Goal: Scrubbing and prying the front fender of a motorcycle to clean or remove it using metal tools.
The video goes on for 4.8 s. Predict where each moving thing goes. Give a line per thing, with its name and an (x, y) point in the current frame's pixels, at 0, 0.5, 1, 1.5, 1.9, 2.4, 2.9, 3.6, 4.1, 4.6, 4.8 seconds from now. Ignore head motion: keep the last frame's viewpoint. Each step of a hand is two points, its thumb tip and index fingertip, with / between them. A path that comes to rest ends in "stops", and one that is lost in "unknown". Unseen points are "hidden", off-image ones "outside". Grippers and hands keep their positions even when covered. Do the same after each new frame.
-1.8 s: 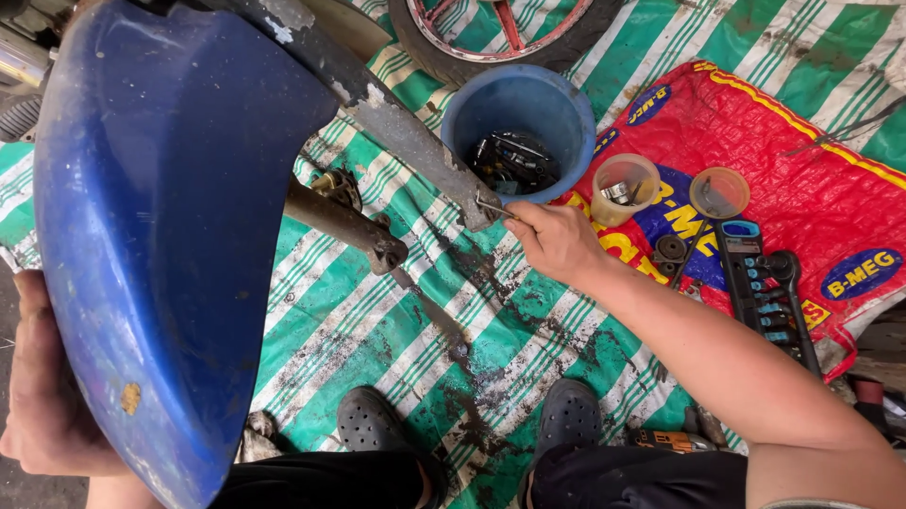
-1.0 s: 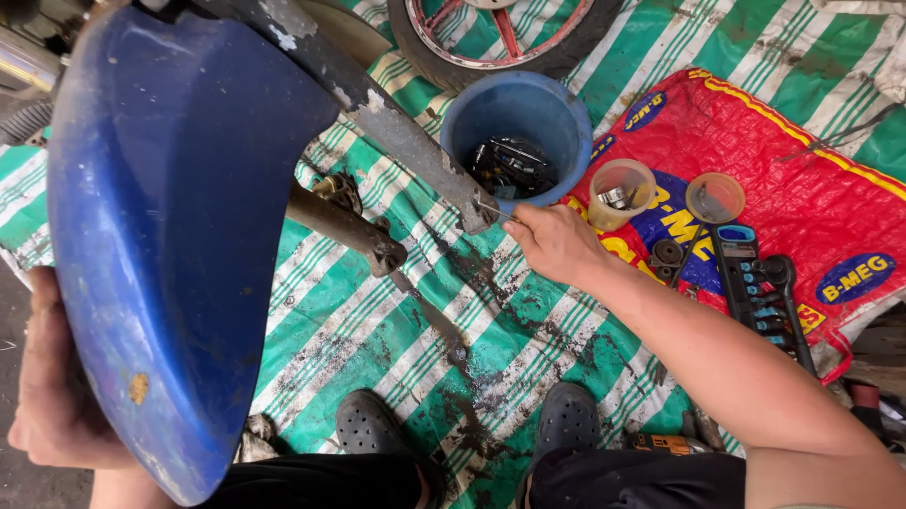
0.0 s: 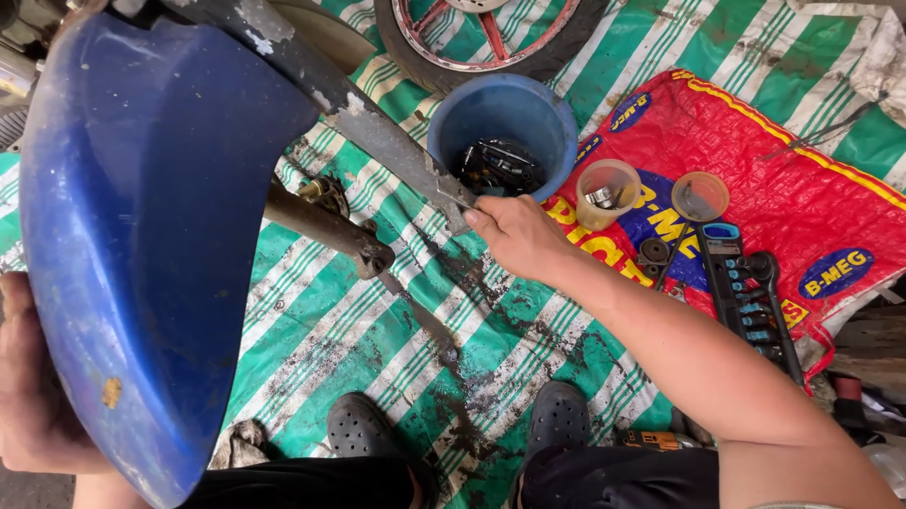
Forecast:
thin metal scraper with orange handle: (457, 202) (460, 174) (463, 190) (465, 189) (458, 187) (459, 186) (460, 190) (440, 195) (431, 205) (429, 193) (428, 189)
left hand: (120, 331)/(30, 321) (114, 318)/(29, 313) (133, 319)/(40, 312) (134, 329)/(30, 323) (142, 324)/(37, 319) (138, 323)/(39, 316) (144, 334)/(57, 325) (127, 416)/(42, 429) unknown
right hand: (473, 213)/(481, 232) (473, 195)/(485, 224) (479, 210)/(485, 233) (478, 204)/(490, 233) (473, 205)/(484, 229) (475, 203)/(488, 231) (477, 204)/(499, 234) (455, 199)/(476, 231) (450, 201)/(481, 233) (446, 193)/(475, 218) (444, 196)/(471, 213)

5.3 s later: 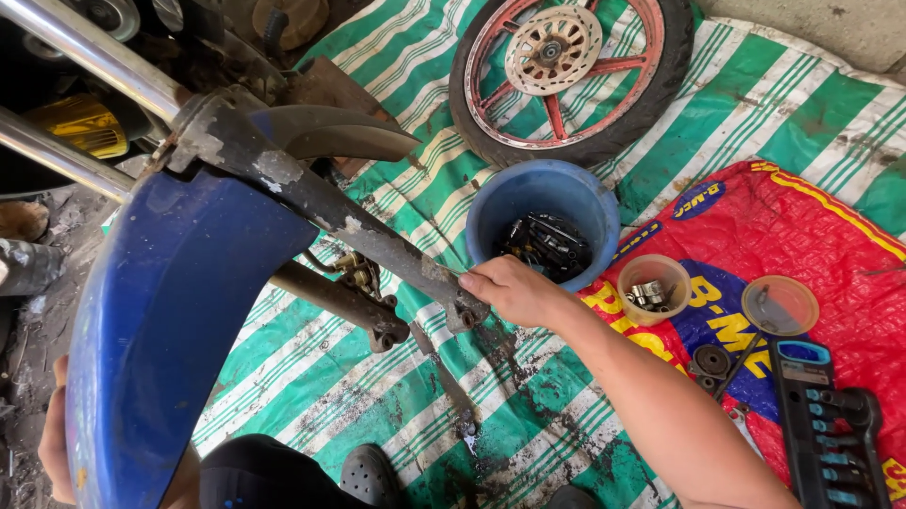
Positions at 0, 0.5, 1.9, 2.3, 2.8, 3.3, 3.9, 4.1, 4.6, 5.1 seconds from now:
thin metal scraper with orange handle: (453, 271) (459, 271) (515, 288) (518, 296) (511, 297) (487, 284) (473, 259) (472, 261) (467, 255) (467, 212)
left hand: (141, 391)/(65, 395) (151, 388)/(66, 388) (165, 404)/(108, 396) (168, 396)/(89, 413) (148, 406)/(91, 407) (184, 385)/(111, 395) (185, 394)/(118, 395) (187, 393)/(118, 393) (196, 395)/(120, 388) (218, 397)/(115, 379)
right hand: (468, 278)/(497, 297) (474, 278)/(504, 297) (535, 297)/(542, 311) (536, 303)/(556, 322) (531, 303)/(549, 316) (518, 298)/(507, 287) (499, 283)/(485, 260) (502, 286)/(487, 264) (490, 277)/(479, 259) (492, 244)/(477, 219)

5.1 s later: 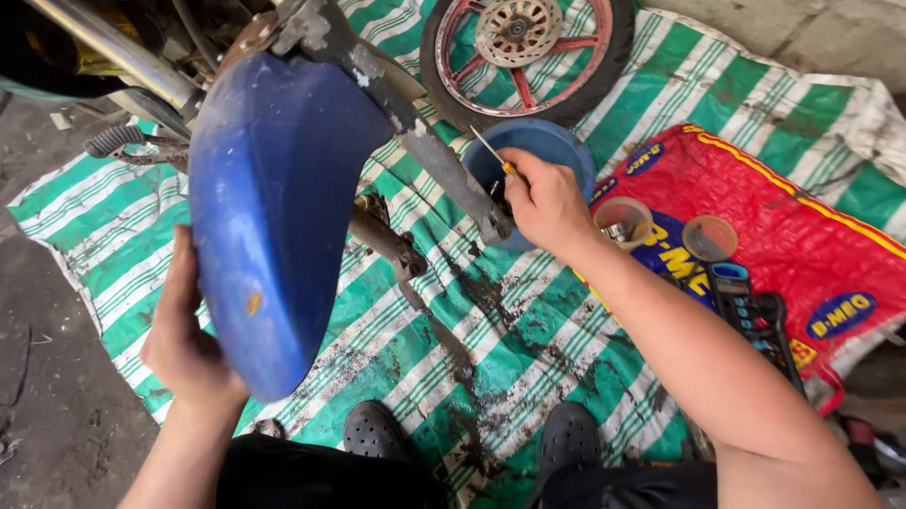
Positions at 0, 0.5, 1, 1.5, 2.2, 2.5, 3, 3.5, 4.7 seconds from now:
thin metal scraper with orange handle: (494, 153) (449, 169) (446, 160) (450, 155) (447, 157) (447, 156) (433, 130) (450, 166) (439, 171)
left hand: (263, 286)/(181, 244) (280, 290)/(190, 243) (280, 294)/(201, 243) (280, 294)/(204, 244) (275, 296)/(198, 244) (275, 296)/(198, 242) (279, 298)/(203, 245) stops
right hand: (514, 182)/(501, 161) (473, 197)/(453, 167) (477, 191)/(457, 163) (480, 188)/(459, 159) (473, 186)/(456, 161) (470, 184)/(457, 164) (464, 164)/(445, 140) (472, 192)/(457, 170) (472, 186)/(451, 172)

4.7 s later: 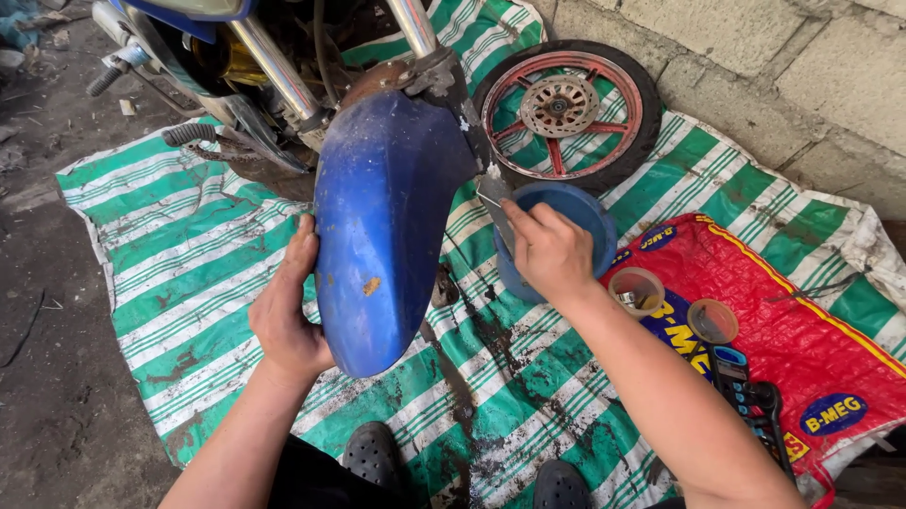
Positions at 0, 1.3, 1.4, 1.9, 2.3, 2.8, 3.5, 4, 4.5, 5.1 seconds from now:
thin metal scraper with orange handle: (493, 201) (509, 191) (501, 194) (500, 189) (503, 188) (500, 185) (505, 185) (507, 185) (511, 186) (512, 205)
right hand: (520, 217)/(503, 203) (533, 211)/(521, 196) (524, 215)/(512, 202) (522, 209)/(509, 196) (525, 207)/(512, 193) (522, 206)/(510, 191) (527, 209)/(516, 192) (528, 209)/(517, 192) (528, 208)/(518, 193) (526, 226)/(516, 212)

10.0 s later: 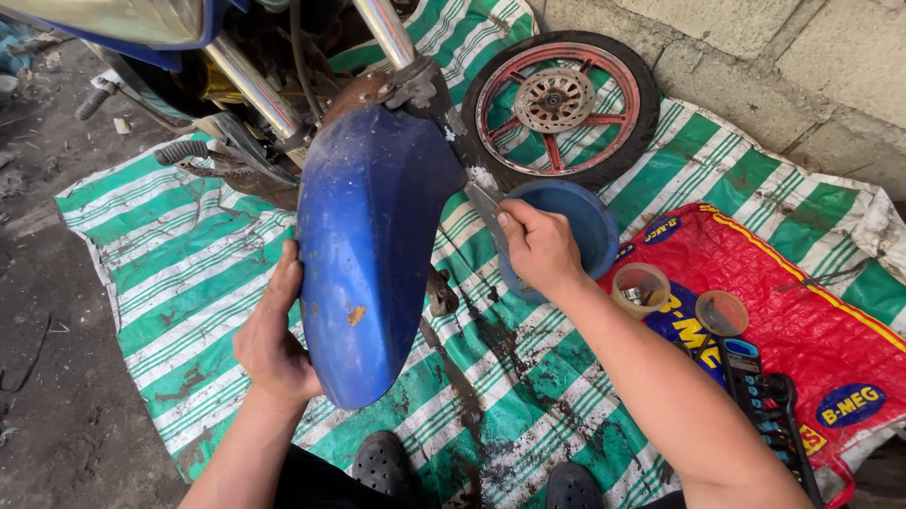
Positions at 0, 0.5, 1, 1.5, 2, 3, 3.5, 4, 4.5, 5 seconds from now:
thin metal scraper with orange handle: (490, 197) (487, 189) (495, 186) (497, 188) (497, 191) (475, 145) (477, 154) (486, 159) (500, 177) (467, 159)
left hand: (354, 311)/(297, 261) (356, 312)/(300, 260) (354, 310)/(299, 259) (356, 311)/(300, 261) (354, 313)/(297, 260) (314, 389)/(308, 290) (430, 340)/(334, 260) (415, 336)/(338, 254) stops
right hand: (506, 214)/(496, 209) (505, 204)/(498, 196) (509, 200)/(502, 192) (512, 203)/(501, 197) (510, 207)/(501, 201) (495, 175)/(480, 155) (496, 187)/(487, 158) (503, 194)/(492, 163) (519, 212)/(507, 184) (495, 198)/(480, 163)

